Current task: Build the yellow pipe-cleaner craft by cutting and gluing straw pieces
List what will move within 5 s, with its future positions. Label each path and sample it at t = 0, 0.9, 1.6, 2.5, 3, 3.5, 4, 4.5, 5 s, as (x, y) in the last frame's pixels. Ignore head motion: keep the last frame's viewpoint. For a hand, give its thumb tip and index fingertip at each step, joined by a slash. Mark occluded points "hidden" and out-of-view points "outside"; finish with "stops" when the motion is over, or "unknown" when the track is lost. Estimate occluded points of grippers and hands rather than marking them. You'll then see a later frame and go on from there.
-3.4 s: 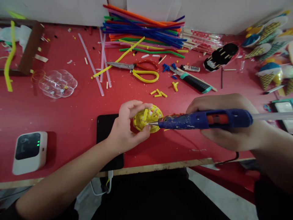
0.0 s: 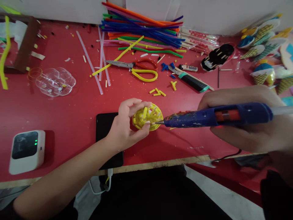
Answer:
blue hot glue gun: (215, 116) (217, 127) (215, 115) (212, 125) stops
short yellow pipe-cleaner piece: (163, 93) (163, 93) (163, 93) (161, 93) (160, 97) (158, 102) (155, 110) (151, 118) (151, 118)
left hand: (147, 125)/(141, 106) (147, 125)/(141, 106) (145, 121)/(137, 98) (143, 118)/(134, 100) (143, 119)/(135, 101) (144, 119)/(135, 101) (147, 122)/(137, 102) stops
right hand: (210, 121)/(212, 126) (212, 137)/(197, 124) (224, 113)/(211, 110) (167, 92)/(164, 93) (157, 88)/(151, 91) (153, 89)/(150, 90) (154, 108)/(159, 109) (151, 118)/(159, 118) (153, 118)/(159, 117)

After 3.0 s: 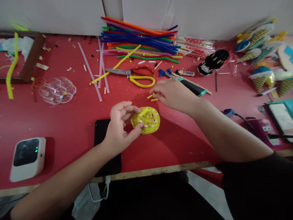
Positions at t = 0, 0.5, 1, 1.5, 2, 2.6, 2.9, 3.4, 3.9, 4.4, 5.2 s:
short yellow pipe-cleaner piece: (157, 102) (155, 108) (152, 116) (149, 124) stops
left hand: (141, 125)/(132, 108) (141, 125)/(132, 108) (145, 128)/(134, 109) (145, 130)/(134, 109) stops
right hand: (155, 94)/(149, 97) (151, 94)/(149, 96) (151, 115)/(155, 116) (148, 125)/(156, 124) (151, 125)/(155, 123) (150, 125)/(156, 122) (149, 127)/(154, 125) (148, 129)/(154, 126) (148, 128)/(155, 125) (152, 123)/(158, 123) (149, 128)/(154, 126)

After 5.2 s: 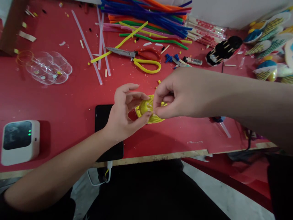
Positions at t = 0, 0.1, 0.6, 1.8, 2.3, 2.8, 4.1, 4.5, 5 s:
short yellow pipe-cleaner piece: (152, 111) (152, 111) (153, 111) (150, 112) (150, 111) (151, 112) (147, 107) stops
left hand: (149, 117)/(141, 93) (150, 117)/(141, 93) (151, 115)/(142, 92) (152, 115)/(138, 94) (151, 114)/(137, 95) (149, 114)/(135, 92) (148, 113)/(146, 103) (146, 110)/(148, 102) (146, 109)/(147, 102)
right hand: (153, 115)/(159, 113) (152, 115)/(159, 112) (151, 100)/(150, 88) (149, 114)/(142, 92) (149, 114)/(142, 93) (160, 103)/(152, 86) (156, 124)/(162, 99) (155, 123)/(161, 98) (172, 97)/(171, 90)

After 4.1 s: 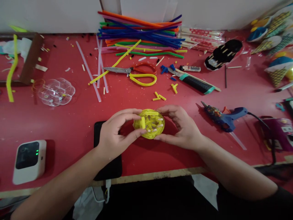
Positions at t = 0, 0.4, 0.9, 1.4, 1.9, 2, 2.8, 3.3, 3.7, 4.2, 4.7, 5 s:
round yellow pipe-cleaner craft: (150, 123) (150, 123) (150, 123) (149, 124) (148, 129) (149, 130) (147, 127) stops
short yellow pipe-cleaner piece: (143, 123) (144, 122) (144, 122) (144, 121) (144, 123) (146, 123) (150, 117) stops
left hand: (144, 130)/(142, 119) (142, 126)/(144, 118) (143, 125)/(143, 118) (143, 126)/(143, 119) (142, 140)/(139, 110) (153, 159)/(140, 113) (152, 145)/(143, 117) (153, 141)/(146, 113) (155, 144)/(146, 115) (155, 144)/(145, 113) (155, 145)/(146, 113) (154, 144)/(144, 116)
right hand: (154, 139)/(158, 113) (153, 139)/(158, 113) (166, 114)/(163, 107) (149, 111)/(142, 118) (158, 118)/(157, 114) (159, 117)/(158, 116) (157, 114)/(157, 118) (157, 117)/(155, 118) (154, 115)/(152, 118) (153, 117)/(154, 120) (154, 118)/(158, 120) (154, 117)/(159, 119)

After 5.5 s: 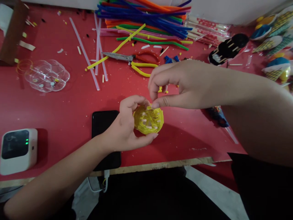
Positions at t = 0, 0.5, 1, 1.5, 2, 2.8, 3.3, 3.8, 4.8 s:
round yellow pipe-cleaner craft: (148, 120) (148, 120) (148, 120) (148, 120) (148, 120) (148, 119) (149, 120) (148, 113) (148, 117)
short yellow pipe-cleaner piece: hidden hidden hidden hidden hidden hidden hidden (147, 101) (142, 110)
left hand: (155, 136)/(154, 107) (154, 135)/(153, 106) (154, 135)/(153, 106) (155, 135)/(153, 106) (155, 136)/(153, 106) (154, 135)/(152, 104) (154, 135)/(151, 103) (154, 135)/(142, 101) (151, 133)/(142, 101)
right hand: (150, 106)/(154, 102) (147, 106)/(152, 103) (149, 106)/(153, 105) (149, 107)/(153, 105) (149, 108)/(153, 105) (151, 105)/(157, 102) (149, 108)/(155, 106) (167, 105)/(170, 105) (157, 120)/(159, 118)

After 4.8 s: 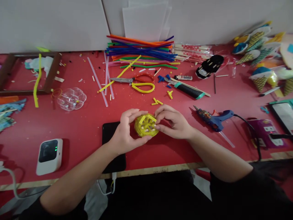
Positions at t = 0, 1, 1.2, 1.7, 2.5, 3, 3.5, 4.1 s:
short yellow pipe-cleaner piece: (142, 120) (141, 119) (140, 125) (140, 125) stops
left hand: (150, 139)/(141, 114) (142, 130)/(140, 111) (145, 131)/(146, 112) (145, 130)/(146, 115) (148, 133)/(146, 115) (152, 136)/(149, 116) (151, 134)/(149, 117) (151, 134)/(149, 116)
right hand: (154, 128)/(156, 126) (154, 120)/(154, 119) (154, 120)/(153, 118) (151, 129)/(151, 129) (153, 129)/(151, 130) (157, 132)/(153, 134) (156, 132)/(151, 131) (157, 133)/(149, 133)

